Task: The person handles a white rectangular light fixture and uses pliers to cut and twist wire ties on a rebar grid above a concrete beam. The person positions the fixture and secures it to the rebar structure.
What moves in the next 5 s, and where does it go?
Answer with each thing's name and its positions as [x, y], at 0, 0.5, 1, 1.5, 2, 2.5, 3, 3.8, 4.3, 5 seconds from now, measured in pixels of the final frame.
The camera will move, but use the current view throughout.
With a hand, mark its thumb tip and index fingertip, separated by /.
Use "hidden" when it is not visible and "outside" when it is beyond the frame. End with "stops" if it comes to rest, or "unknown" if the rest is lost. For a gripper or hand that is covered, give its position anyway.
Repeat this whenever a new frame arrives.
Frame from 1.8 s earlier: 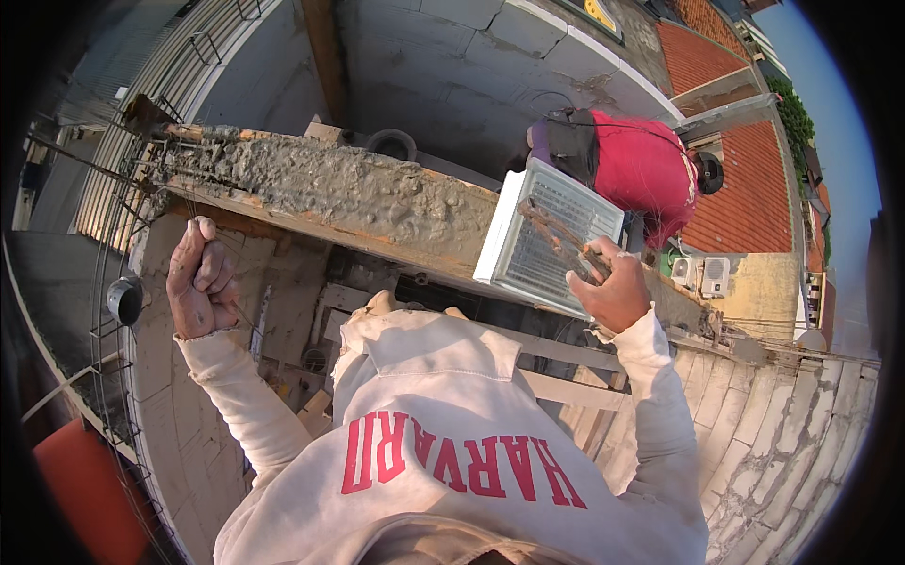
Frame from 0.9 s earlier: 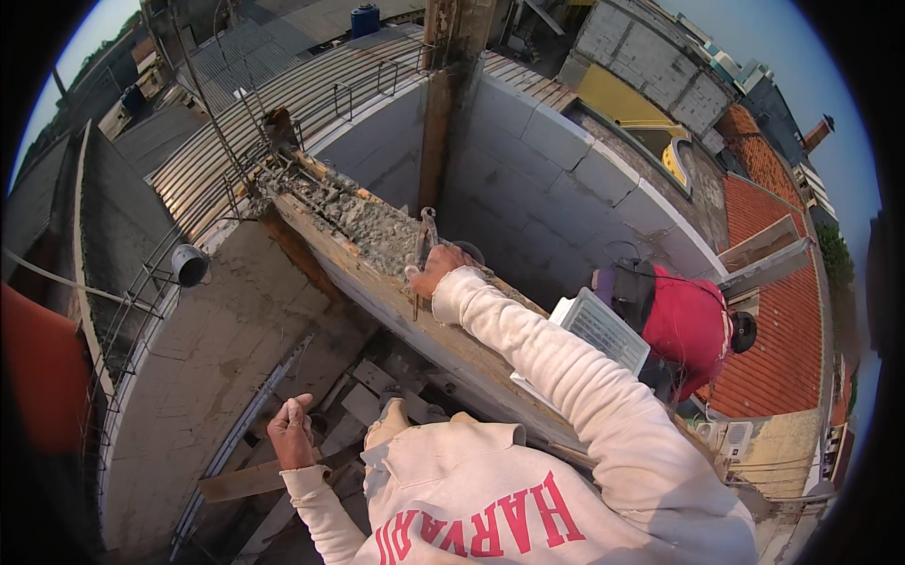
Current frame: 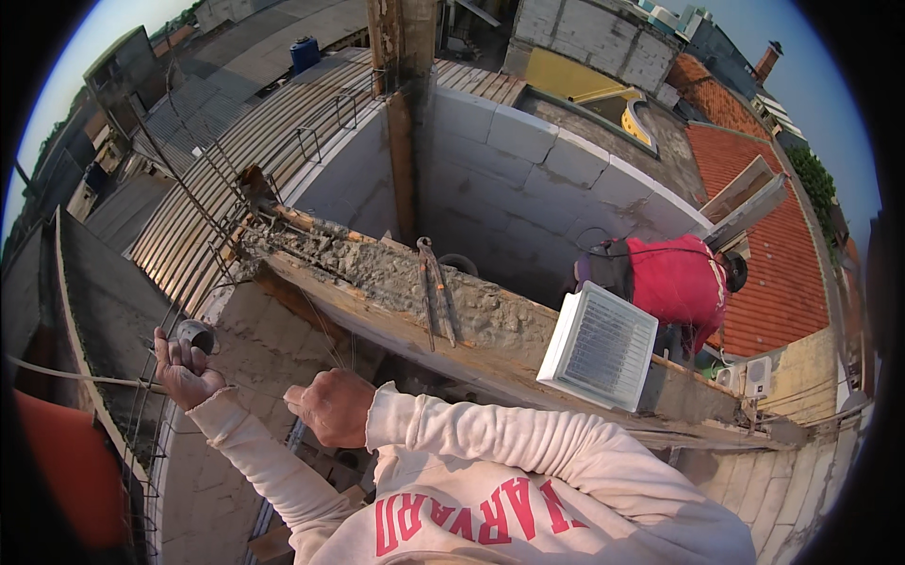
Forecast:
thin metal tie wire: [262, 388] [236, 425] [278, 370] [312, 365] [325, 372] [303, 357] [307, 374] [295, 398] [319, 436] [319, 413]
left hand: [155, 335]/[156, 324] [106, 390]/[106, 383] [145, 317]/[154, 304] [245, 287]/[245, 306] [228, 291]/[236, 286] [208, 304]/[205, 286] [262, 343]/[249, 359] [256, 385]/[256, 393] [293, 410]/[311, 423] [282, 419]/[286, 448]
right hand: [298, 411]/[308, 408] [309, 437]/[319, 438] [353, 384]/[357, 383] [345, 385]/[334, 373] [380, 397]/[387, 406] [365, 390]/[369, 405] [349, 387]/[349, 385] [339, 403]/[343, 404] [351, 439]/[355, 442] [363, 383]/[369, 402]

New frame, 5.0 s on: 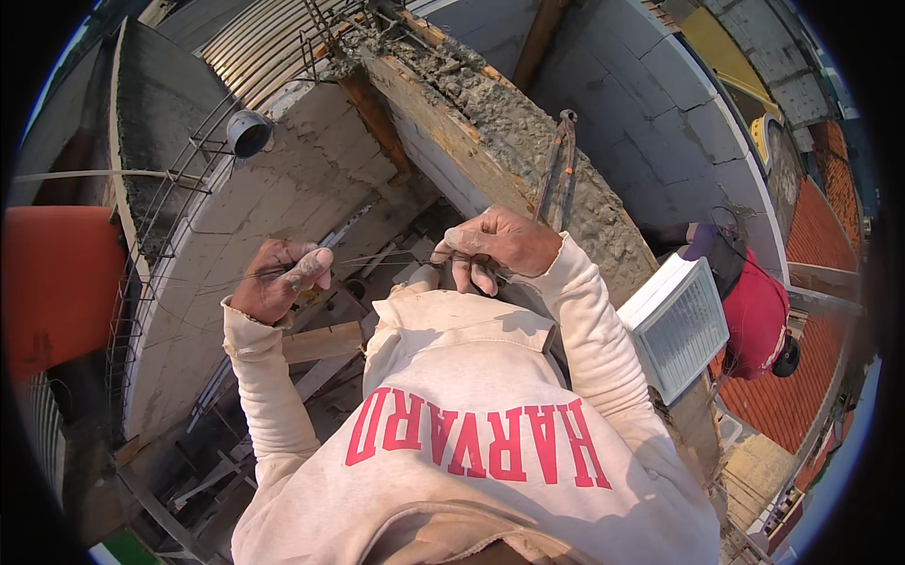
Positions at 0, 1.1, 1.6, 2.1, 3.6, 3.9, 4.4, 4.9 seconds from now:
thin metal tie wire: [379, 257] [328, 275] [321, 299] [311, 286] [253, 328] [232, 329] [241, 297] [255, 281]
left hand: [330, 252]/[320, 286] [262, 251]/[252, 281] [260, 260]/[252, 279] [232, 260]/[226, 283] [147, 285]/[155, 292] [103, 306]/[93, 292] [111, 309]/[100, 286] [108, 317]/[103, 290]
right hand: [451, 241]/[443, 264] [386, 314]/[390, 313] [393, 338]/[404, 338] [410, 289]/[416, 287] [372, 324]/[383, 342] [377, 353]/[383, 349] [367, 286]/[370, 285] [401, 260]/[397, 257]

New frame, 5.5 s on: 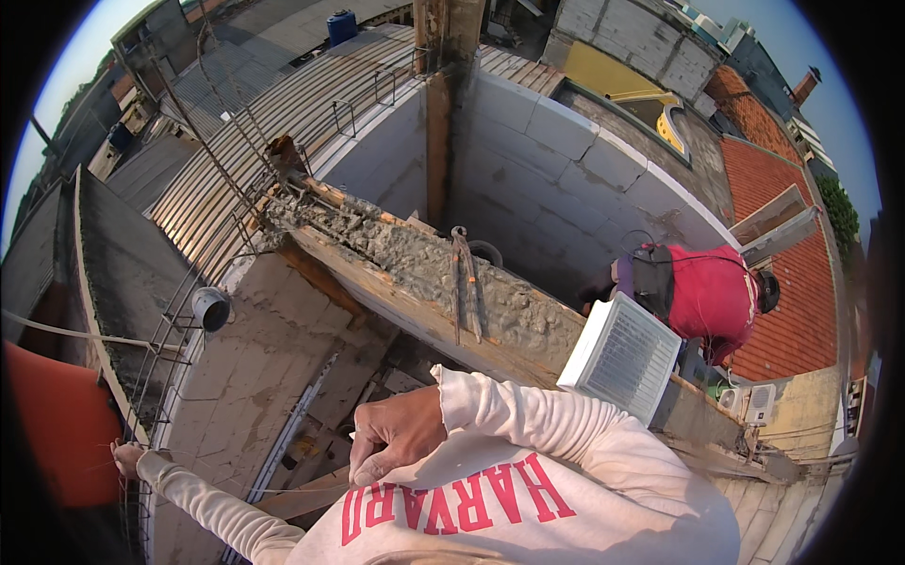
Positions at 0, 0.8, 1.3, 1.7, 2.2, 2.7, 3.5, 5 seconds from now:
thin metal tie wire: [254, 490] [291, 443] [303, 314] [322, 381] [321, 280] [295, 284] [407, 206] [237, 241]
left hand: [114, 448]/[107, 436] [115, 400]/[112, 392] [120, 368]/[119, 362] [122, 359]/[122, 352] [129, 338]/[134, 329] [123, 311]/[132, 303] [197, 273]/[191, 267] [203, 279]/[186, 283]
right hand: [364, 449]/[373, 446] [426, 377]/[419, 372] [469, 316]/[449, 305] [477, 373]/[485, 373] [519, 268]/[514, 252] [574, 258]/[571, 252] [495, 201]/[473, 185] [265, 232]/[268, 227]

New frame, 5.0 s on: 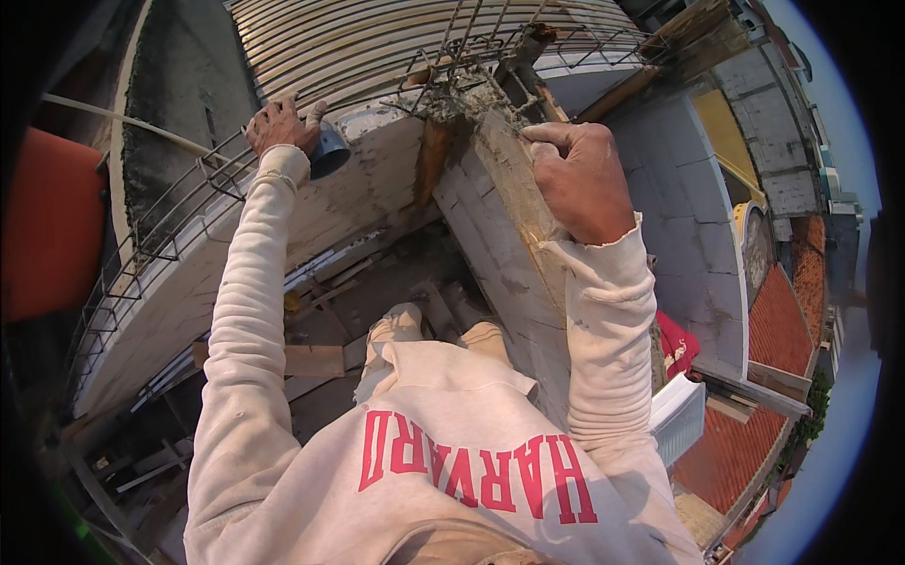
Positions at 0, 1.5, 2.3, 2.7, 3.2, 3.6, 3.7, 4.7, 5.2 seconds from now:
rusty metal pliers: [634, 301] [634, 301] [634, 301] [634, 301] [634, 301] [636, 305] [637, 307] [642, 261] [522, 90]
thin metal tie wire: [474, 117] [489, 60] [471, 75] [465, 89] [486, 111] hidden hidden hidden hidden
left hand: [318, 107]/[284, 100] [483, 76]/[471, 75] [465, 68]/[458, 75] [458, 55]/[466, 55] [474, 56]/[478, 63] [463, 53]/[463, 57] [464, 56]/[455, 67] [462, 63]/[448, 64] [460, 77]/[462, 78]
right hand: [542, 148]/[530, 135] [492, 46]/[497, 45] [486, 94]/[493, 84] [470, 108]/[473, 97] [481, 151]/[482, 137] [633, 248]/[637, 241] [640, 311]/[648, 313] [637, 287]/[617, 280] [529, 120]/[532, 122]

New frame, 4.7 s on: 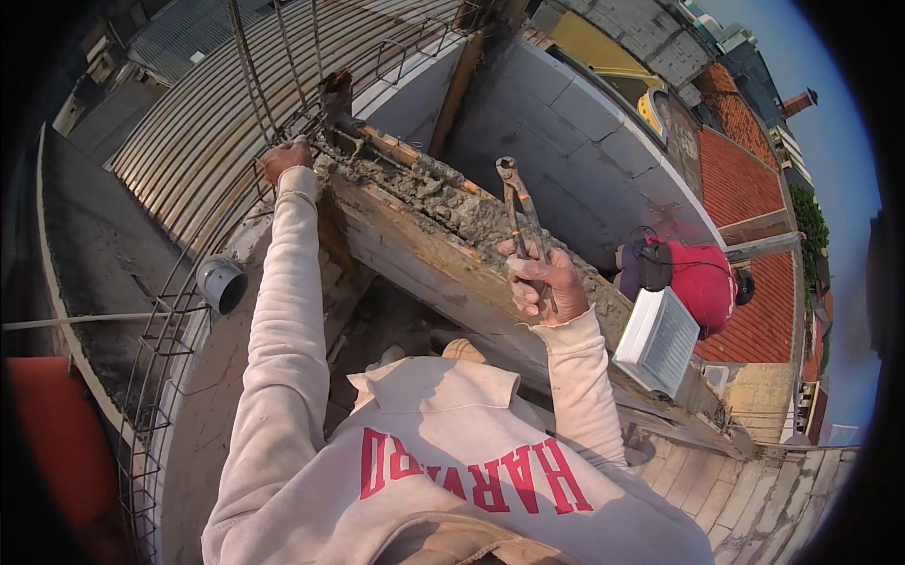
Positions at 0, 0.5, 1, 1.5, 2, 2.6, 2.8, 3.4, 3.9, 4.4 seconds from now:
rusty metal pliers: [525, 226] [346, 141] [350, 157] [338, 157] [352, 110] [350, 102] [350, 99] [348, 91] [381, 103] [383, 104]
thin metal tie wire: hidden hidden [356, 200] [397, 261] [366, 192] [464, 170] [498, 164] [593, 154] [541, 86] [447, 84]
left hand: [299, 142]/[290, 148] [298, 159]/[302, 157] [309, 151]/[313, 151] [318, 125]/[327, 134] [322, 105]/[329, 104] [339, 91]/[350, 89] [326, 97]/[340, 97] [317, 80]/[338, 78] [344, 85]/[350, 89] [340, 82]/[344, 87]
right hand: [527, 254]/[510, 257] [364, 164]/[370, 163] [352, 158]/[355, 162] [319, 147]/[327, 162] [360, 184]/[381, 185] [362, 121]/[355, 103] [363, 112]/[366, 108] [364, 94]/[367, 85] [393, 122]/[397, 103] [497, 72]/[484, 51]

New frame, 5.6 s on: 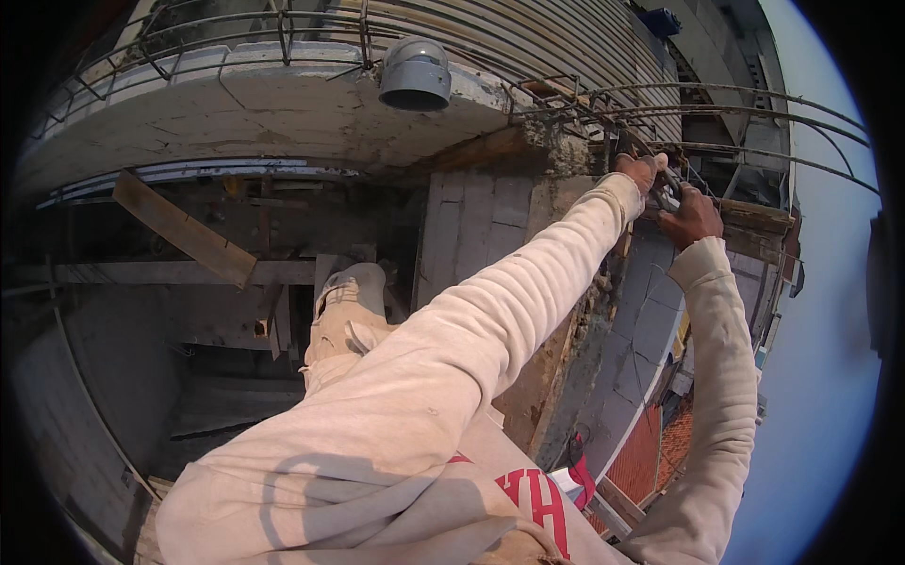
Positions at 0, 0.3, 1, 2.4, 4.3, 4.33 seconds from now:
rusty metal pliers: [660, 181] [666, 175] [647, 199] [666, 175] [563, 324] [561, 322]
thin metal tie wire: hidden hidden [684, 270] [797, 410] [509, 338] [497, 347]
left hand: [663, 148]/[648, 151] [669, 143]/[649, 143] [644, 160]/[647, 164] [665, 142]/[660, 147] [561, 262]/[551, 269] [561, 259]/[549, 265]
right hand: [669, 207]/[680, 190] [683, 188]/[692, 175] [677, 274]/[681, 263] [675, 205]/[688, 192] [548, 332]/[534, 322] [550, 335]/[535, 325]

